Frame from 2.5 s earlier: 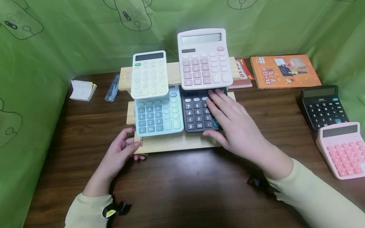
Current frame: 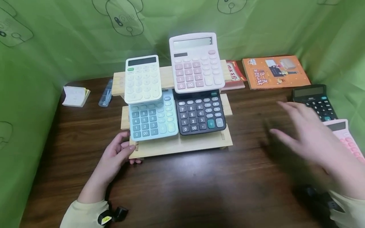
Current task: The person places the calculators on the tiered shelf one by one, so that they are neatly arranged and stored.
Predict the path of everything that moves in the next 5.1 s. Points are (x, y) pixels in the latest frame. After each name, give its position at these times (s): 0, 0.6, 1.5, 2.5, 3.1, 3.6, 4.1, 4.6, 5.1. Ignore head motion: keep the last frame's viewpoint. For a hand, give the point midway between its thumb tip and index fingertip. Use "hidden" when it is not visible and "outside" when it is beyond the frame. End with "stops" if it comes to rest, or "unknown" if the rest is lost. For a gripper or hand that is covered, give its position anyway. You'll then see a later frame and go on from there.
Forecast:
pink calculator with bright pink keys: (346, 139) (333, 146) (284, 144) (223, 156) (207, 159) (197, 159) (185, 156) (171, 154) (162, 151)
right hand: (277, 117) (329, 139) (277, 137) (218, 157) (210, 160) (202, 165) (197, 163) (182, 164) (174, 163)

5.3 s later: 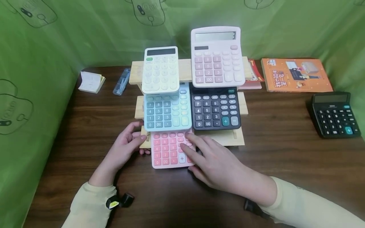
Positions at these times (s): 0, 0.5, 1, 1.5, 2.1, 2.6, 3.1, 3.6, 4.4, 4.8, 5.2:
black calculator with teal keys: (335, 116) (335, 116) (335, 116) (335, 116) (335, 116) (335, 116) (333, 117) (326, 117) (322, 115) (300, 116) (277, 126)
right hand: (184, 158) (183, 161) (186, 160) (186, 161) (230, 159) (323, 81) (339, 93) (324, 98) (318, 99) (290, 99) (263, 113)

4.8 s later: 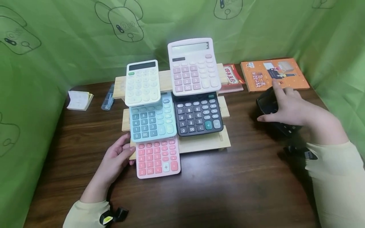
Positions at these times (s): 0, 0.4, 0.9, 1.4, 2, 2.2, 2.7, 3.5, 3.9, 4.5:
black calculator with teal keys: (278, 112) (257, 124) (244, 141) (239, 145) (227, 153) (224, 155) (223, 154) (219, 154) (213, 156) (203, 151)
right hand: (267, 98) (242, 113) (229, 129) (226, 132) (223, 134) (222, 135) (221, 140) (221, 142) (215, 156) (207, 160)

